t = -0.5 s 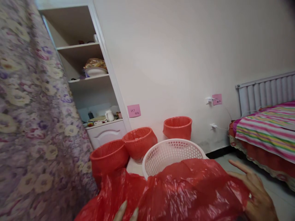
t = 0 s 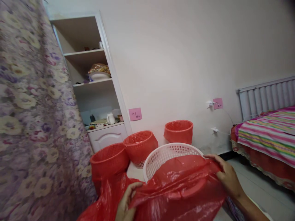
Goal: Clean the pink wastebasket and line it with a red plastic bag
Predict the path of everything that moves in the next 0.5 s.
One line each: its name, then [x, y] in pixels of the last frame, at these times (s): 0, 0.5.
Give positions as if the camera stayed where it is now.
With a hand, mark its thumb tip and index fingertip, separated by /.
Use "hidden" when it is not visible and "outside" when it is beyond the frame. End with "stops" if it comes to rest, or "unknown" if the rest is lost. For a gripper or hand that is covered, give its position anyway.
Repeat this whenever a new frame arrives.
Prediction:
red plastic bag: [181, 190] [177, 174]
left hand: [139, 193]/[140, 183] [144, 168]/[146, 169]
right hand: [217, 173]/[206, 157] [199, 151]/[196, 150]

